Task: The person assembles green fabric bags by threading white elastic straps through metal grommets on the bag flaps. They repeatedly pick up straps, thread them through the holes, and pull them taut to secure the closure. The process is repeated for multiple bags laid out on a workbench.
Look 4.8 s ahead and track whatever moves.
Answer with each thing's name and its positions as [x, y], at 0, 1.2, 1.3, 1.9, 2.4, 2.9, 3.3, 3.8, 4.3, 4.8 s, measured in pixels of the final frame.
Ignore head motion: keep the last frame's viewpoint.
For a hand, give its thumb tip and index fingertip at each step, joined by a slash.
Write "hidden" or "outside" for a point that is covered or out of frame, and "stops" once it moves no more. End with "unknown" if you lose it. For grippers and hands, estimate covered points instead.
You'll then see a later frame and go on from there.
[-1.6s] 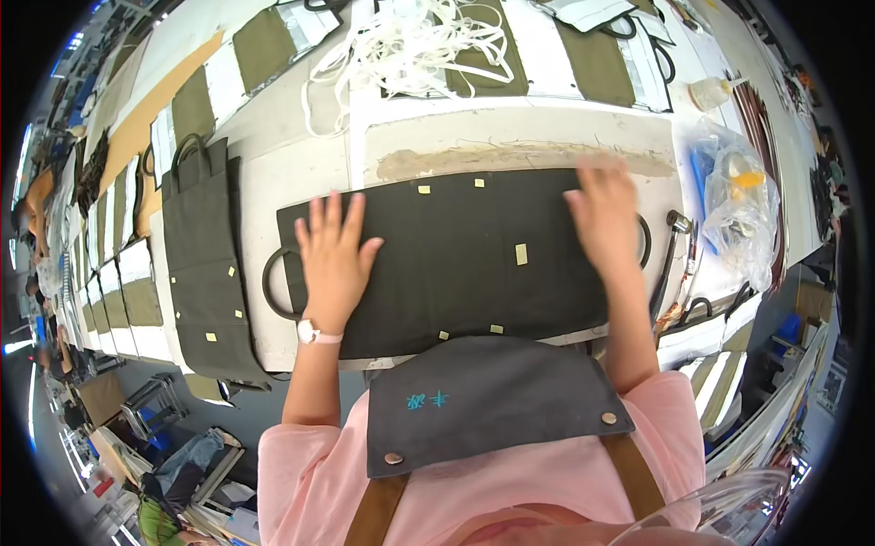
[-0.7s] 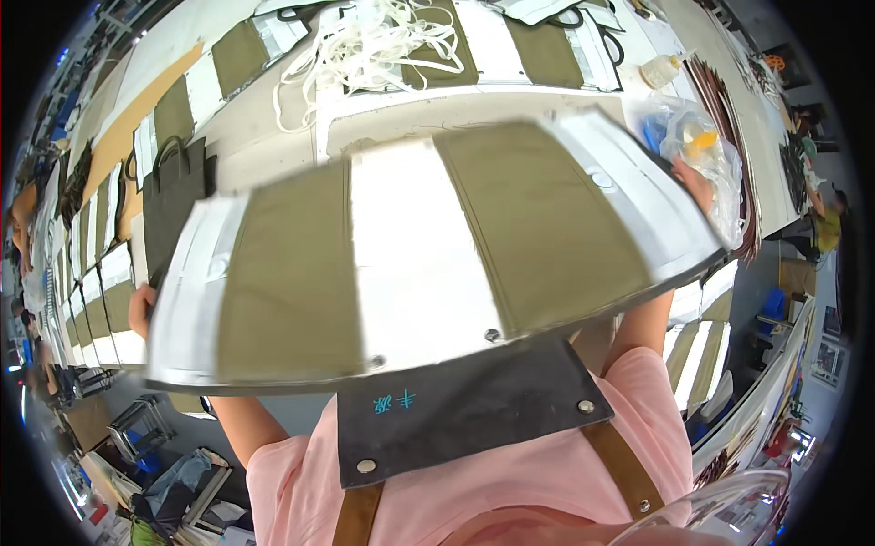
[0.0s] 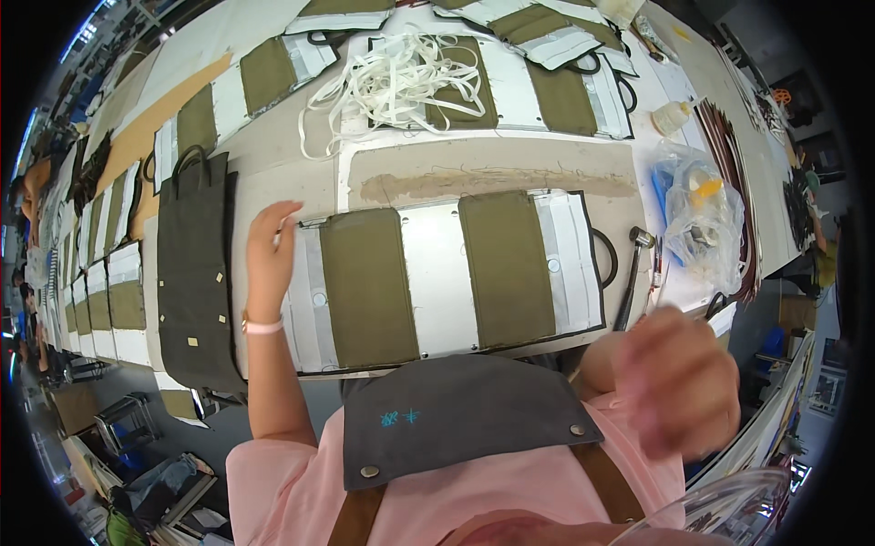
tangled bundle of white straps: [396, 85] [389, 98] [395, 98] [403, 104] [434, 140] [458, 141] [483, 137] [508, 134] [474, 156] [478, 213]
left hand: [290, 220]/[298, 205] [324, 197]/[317, 181] [326, 194]/[325, 177] [380, 212]/[393, 204] [439, 292]/[446, 286] [489, 309]/[488, 307] [407, 196]/[411, 174] [477, 183]/[471, 159] [476, 230]/[469, 223] [441, 233]/[447, 187]
right hand: [652, 407]/[651, 416] [537, 310]/[548, 286] [554, 319]/[567, 296] [555, 320]/[562, 297] [551, 316]/[559, 300] [443, 233]/[442, 206] [452, 231]/[445, 212] [442, 258]/[450, 250] [535, 225]/[523, 214] [568, 224]/[539, 255]

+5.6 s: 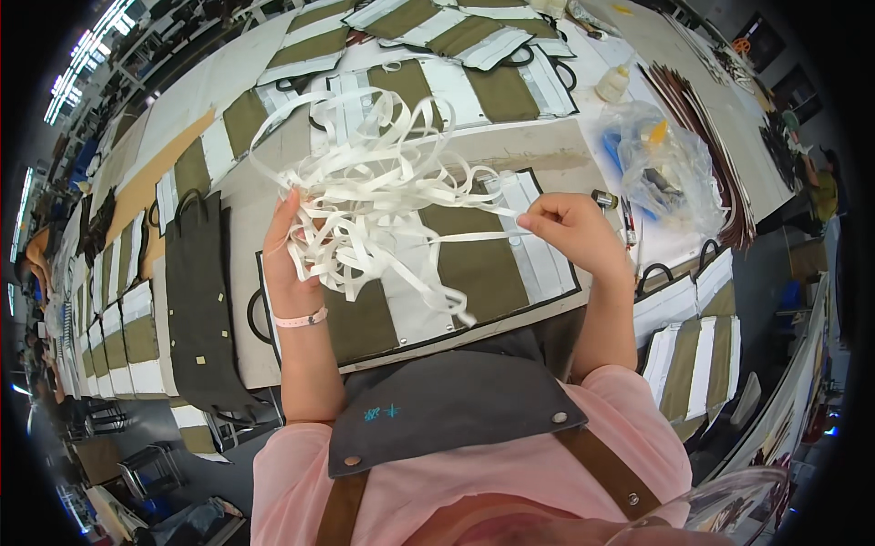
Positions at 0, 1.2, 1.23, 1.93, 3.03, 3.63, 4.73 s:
tangled bundle of white straps: [362, 198] [320, 199] [323, 199] [383, 220] [401, 253] [239, 209] [378, 127]
single white strap: [485, 235] [523, 216] [525, 221] [470, 235] [423, 257] [583, 254] [592, 260]
left hand: [289, 196]/[310, 183] [249, 204]/[260, 182] [251, 205]/[257, 185] [329, 216]/[349, 214] [395, 265]/[399, 259] [146, 246]/[149, 241] [331, 129]/[350, 110]
right hand: [524, 217]/[540, 230] [578, 230]/[569, 234] [581, 230]/[575, 234] [491, 223]/[477, 202] [439, 255]/[421, 252] [597, 190]/[584, 190] [604, 248]/[593, 247]

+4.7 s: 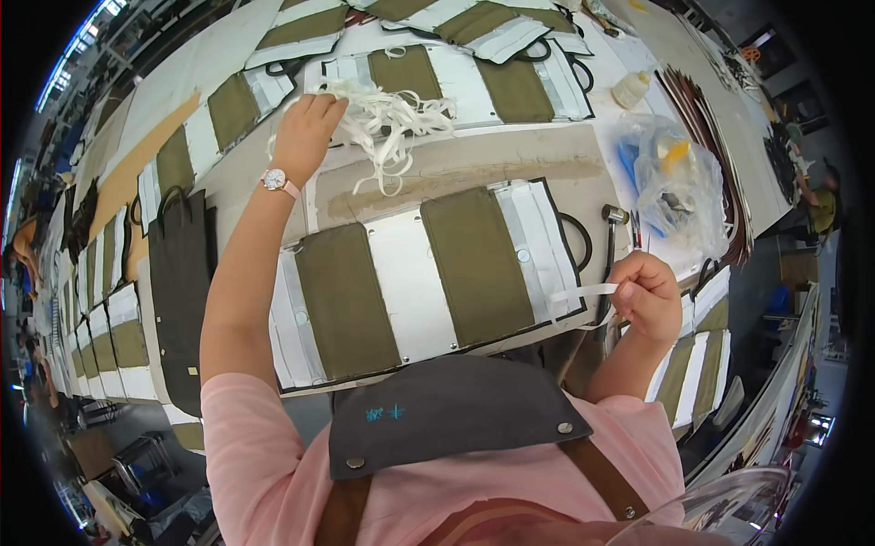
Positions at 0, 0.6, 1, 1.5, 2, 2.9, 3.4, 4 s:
single white strap: [608, 298] [439, 304] [413, 268] [433, 290] [443, 281] [342, 295] [291, 269] [291, 269]
left hand: [323, 123]/[346, 102] [404, 307]/[416, 298] [296, 290]/[294, 293] [289, 278]/[283, 277] [223, 222]/[216, 196] [287, 285]/[293, 285] [277, 278]/[273, 275] [280, 292]/[275, 276]
right hand: [622, 287]/[611, 283] [466, 301]/[468, 301] [546, 248]/[550, 252] [550, 256]/[555, 247] [340, 288]/[337, 282] [304, 287]/[309, 297] [299, 268]/[311, 266] [300, 265]/[312, 264]

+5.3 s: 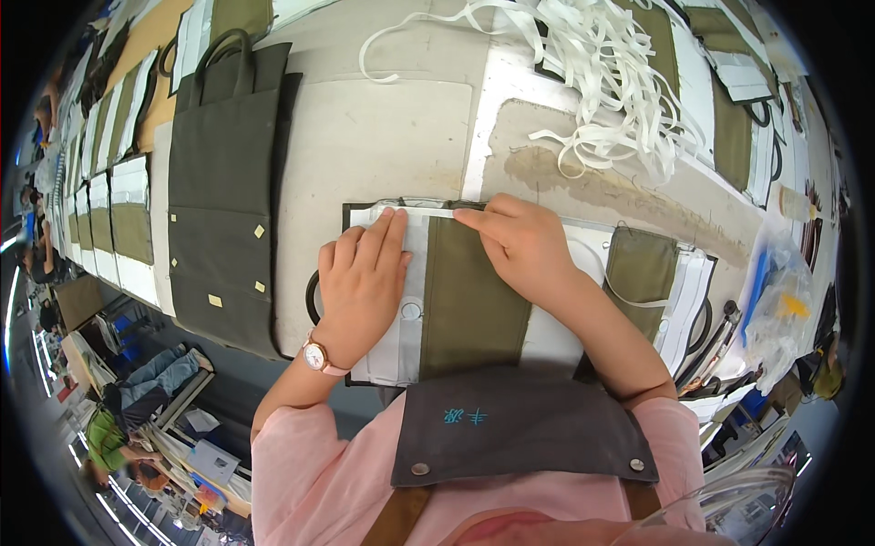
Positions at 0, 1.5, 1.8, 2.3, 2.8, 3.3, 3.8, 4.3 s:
single white strap: [472, 216] [522, 224] [524, 225] [534, 227] [554, 229] [554, 227] [581, 234] [569, 230]
left hand: [401, 257]/[402, 214] [443, 277]/[442, 217] [447, 275]/[446, 215] [486, 287]/[484, 212] [492, 292]/[478, 215] [493, 285]/[488, 213] [530, 291]/[542, 217] unknown
right hand: [485, 230]/[462, 217] [537, 224]/[552, 236] [535, 225]/[547, 235] [541, 233]/[557, 240] [572, 230]/[585, 242] [568, 226]/[580, 236] [642, 251]/[649, 261] [633, 239]/[641, 248]

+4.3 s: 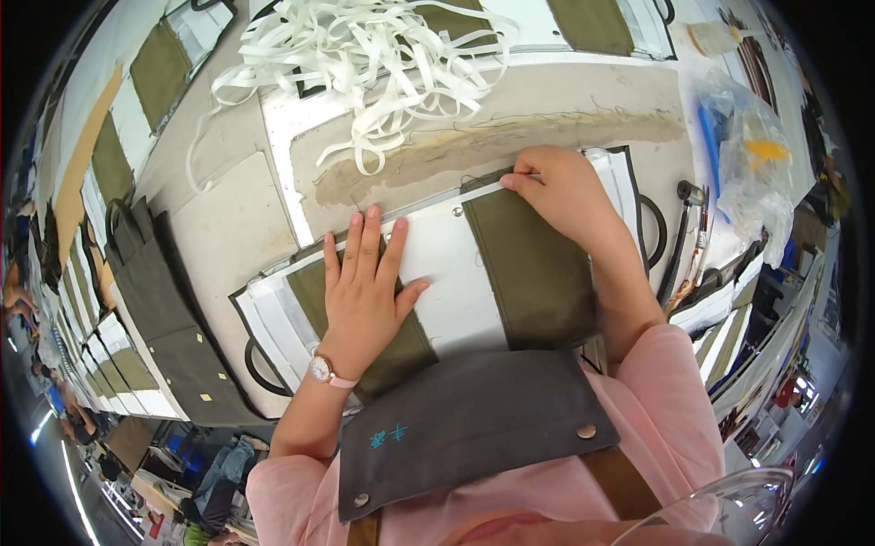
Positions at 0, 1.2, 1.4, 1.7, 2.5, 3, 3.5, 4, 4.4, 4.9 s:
right hand: [507, 181]/[527, 183] [566, 168]/[575, 167] [564, 165]/[575, 167] [559, 163]/[572, 166] [592, 156]/[604, 161] [612, 179]/[610, 168] [594, 185]/[590, 163] [592, 180]/[591, 167] [597, 183]/[600, 160] [574, 192]/[572, 156]

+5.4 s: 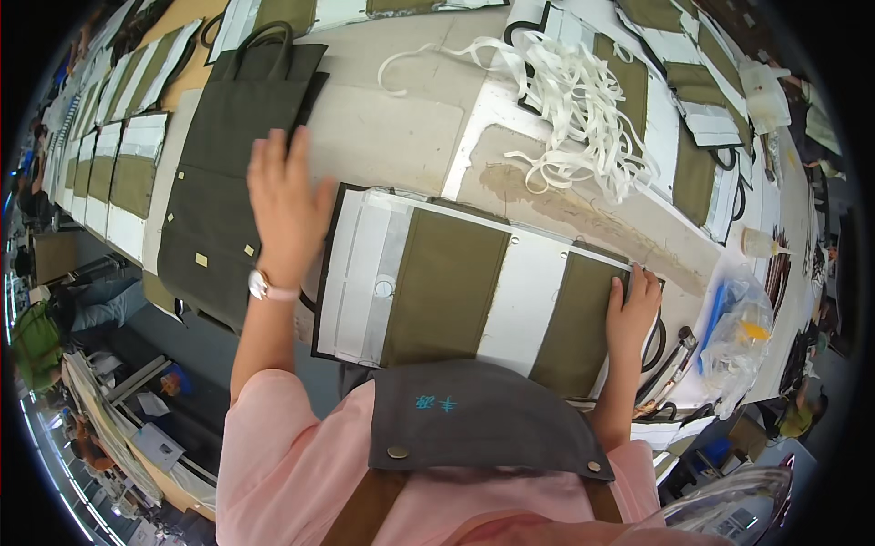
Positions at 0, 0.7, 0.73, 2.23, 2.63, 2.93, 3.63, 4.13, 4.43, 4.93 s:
left hand: [321, 182]/[303, 137] [291, 130]/[263, 112] [290, 126]/[263, 109] [301, 195]/[308, 167] [389, 247]/[396, 207] [386, 246]/[390, 202] [382, 250]/[377, 203] [368, 241]/[368, 206] [365, 242]/[366, 209] [363, 236]/[364, 211]
right hand: [620, 280]/[637, 263] [621, 276]/[638, 260] [621, 276]/[638, 261] [619, 276]/[636, 260] [438, 239]/[425, 215] [419, 220]/[416, 207] [397, 202]/[393, 195] [380, 202]/[376, 196] stops

